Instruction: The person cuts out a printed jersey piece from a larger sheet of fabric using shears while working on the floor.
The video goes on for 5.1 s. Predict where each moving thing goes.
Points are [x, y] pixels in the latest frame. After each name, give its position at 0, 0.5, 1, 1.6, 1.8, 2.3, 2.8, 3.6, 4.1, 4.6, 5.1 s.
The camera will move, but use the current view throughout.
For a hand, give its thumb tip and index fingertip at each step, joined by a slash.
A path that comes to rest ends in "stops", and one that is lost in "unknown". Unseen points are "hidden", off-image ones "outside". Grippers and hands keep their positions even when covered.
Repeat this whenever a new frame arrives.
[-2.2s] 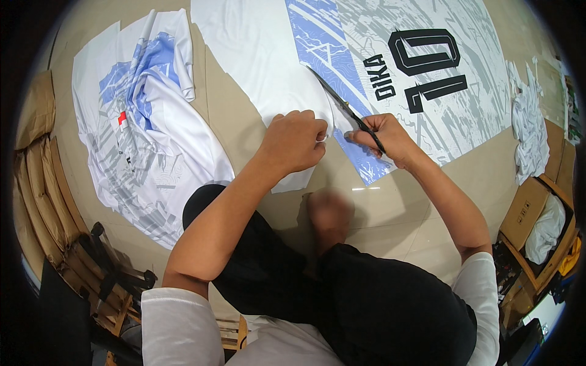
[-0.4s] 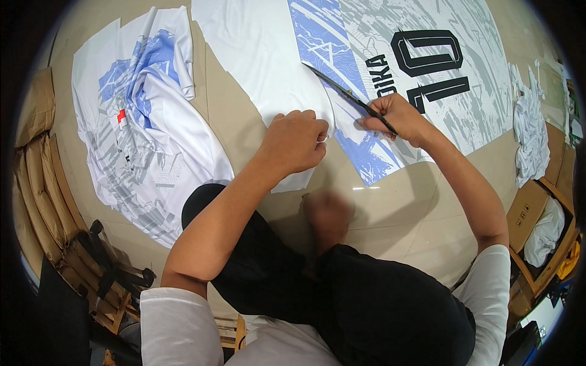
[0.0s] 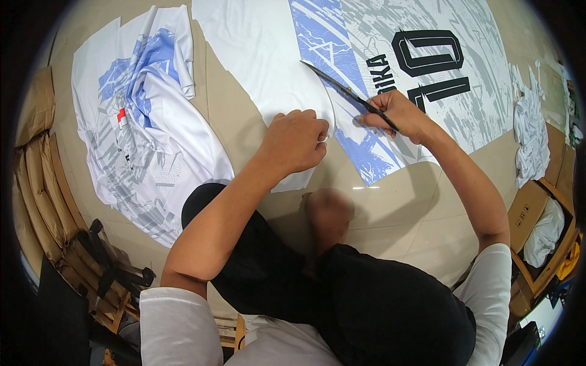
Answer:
black tailor's shears: [351, 93] [353, 91] [388, 103] [412, 136] [405, 138] [339, 146] [322, 143] [311, 121] [312, 115] stops
left hand: [320, 145]/[316, 140] [320, 145]/[315, 140] [279, 105]/[267, 100] [295, 121]/[281, 98] [301, 109]/[283, 89] [286, 126]/[266, 63] [296, 102]/[285, 87] [283, 92]/[279, 85] stops
right hand: [359, 123]/[382, 126] [363, 118]/[382, 120] [388, 132]/[402, 142] [398, 152]/[408, 164] [392, 158]/[401, 171] [328, 172]/[339, 184] [312, 167]/[325, 183] [301, 145]/[310, 160] [301, 138]/[311, 154] stops

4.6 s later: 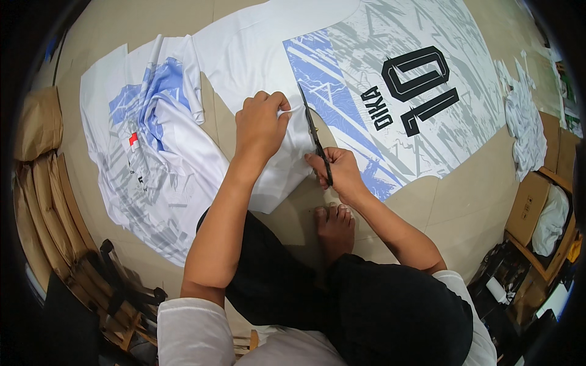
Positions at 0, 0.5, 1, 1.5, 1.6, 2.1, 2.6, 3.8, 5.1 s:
black tailor's shears: [314, 134] [313, 134] [316, 132] [312, 122] [311, 121] [311, 120] [310, 112] [306, 100] [301, 88]
right hand: [306, 156]/[319, 170] [306, 158]/[318, 170] [308, 157]/[319, 169] [305, 146]/[318, 156] [305, 145]/[318, 155] [305, 146]/[316, 155] [302, 137]/[315, 146] [299, 125]/[313, 132] [293, 111]/[305, 118]

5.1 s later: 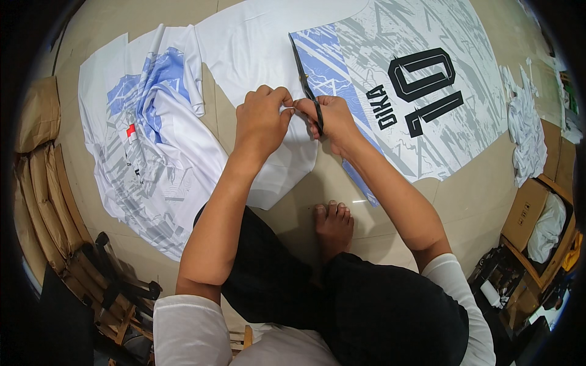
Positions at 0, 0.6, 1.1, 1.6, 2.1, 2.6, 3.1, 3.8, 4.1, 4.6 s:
black tailor's shears: [306, 83] [305, 83] [305, 76] [301, 72] [343, 96] [482, 113] [422, 1] [462, 57] [479, 78] [467, 103]
white fabric sheet printed with DIKA 10 jersey panel: [379, 71] [379, 72] [379, 71] [378, 71] [379, 69] [388, 58] [346, 37] [367, 47] [380, 45] [374, 45]
left hand: [288, 110]/[286, 104] [287, 110]/[285, 105] [289, 111]/[286, 104] [288, 111]/[285, 104] [232, 85]/[230, 78] [325, 19]/outside [253, 59]/[231, 38] [300, 24]/outside [317, 10]/outside unknown
right hand: [296, 106]/[308, 114] [298, 108]/[310, 114] [295, 98]/[309, 106] [292, 94]/[306, 102] [336, 123]/[349, 136] [463, 113]/[473, 124] [411, 12]/[428, 17] [449, 65]/[464, 70] [463, 81]/[476, 91] [453, 110]/[468, 116]

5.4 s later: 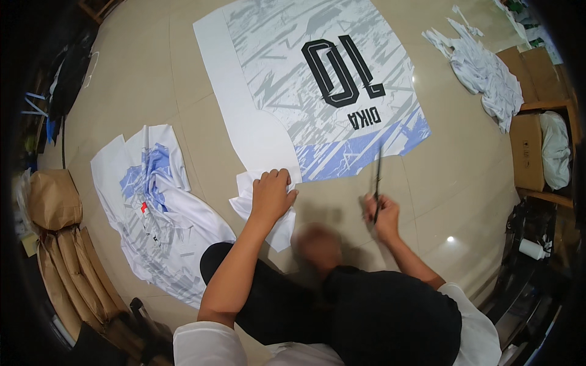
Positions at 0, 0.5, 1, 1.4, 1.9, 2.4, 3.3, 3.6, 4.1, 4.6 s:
black tailor's shears: [377, 183] [322, 218] [312, 209] [311, 204] [312, 205] [312, 205] [312, 205] [312, 202] [311, 193] [310, 192]
white fabric sheet printed with DIKA 10 jersey panel: [306, 81] [308, 83] [307, 91] [307, 95] stops
right hand: [368, 194]/[374, 207] [314, 230]/[320, 245] [303, 222]/[311, 237] [303, 220]/[311, 236] [302, 220]/[311, 235] [303, 221]/[312, 235] [304, 223]/[310, 236] [303, 220]/[310, 232] [302, 211]/[311, 224] [302, 209]/[311, 222]

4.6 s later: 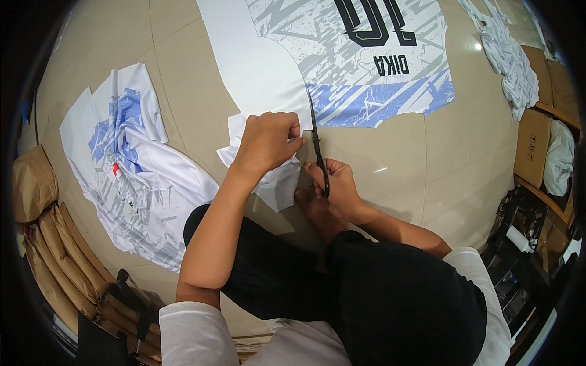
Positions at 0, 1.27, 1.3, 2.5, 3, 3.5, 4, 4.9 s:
black tailor's shears: [317, 142] [318, 132] [318, 132] [319, 119] [319, 117] [320, 109] [319, 107] [320, 97]
right hand: [305, 162]/[315, 178] [309, 154]/[319, 166] [309, 154]/[319, 166] [313, 145]/[322, 154] [314, 145]/[324, 152] [314, 135]/[325, 144] [315, 135]/[327, 142] [316, 123]/[329, 131]

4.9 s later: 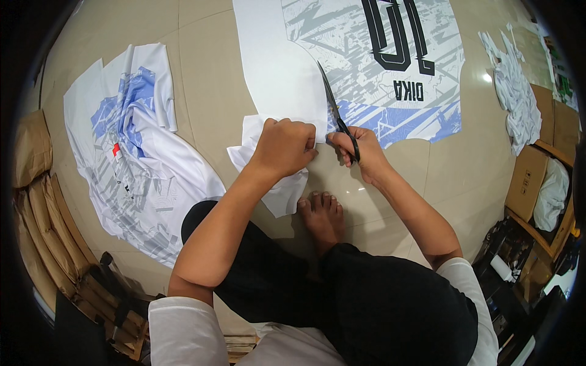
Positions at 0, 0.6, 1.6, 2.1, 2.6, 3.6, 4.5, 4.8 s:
black tailor's shears: [336, 111] [339, 107] [339, 97] [341, 95] [340, 87] [341, 81] [338, 71] [340, 71]
right hand: [329, 136]/[340, 145] [334, 133]/[345, 141] [336, 122]/[348, 130] [341, 122]/[354, 128] [340, 113]/[353, 119] [345, 107]/[359, 112] [347, 100]/[363, 102] [349, 99]/[366, 102]

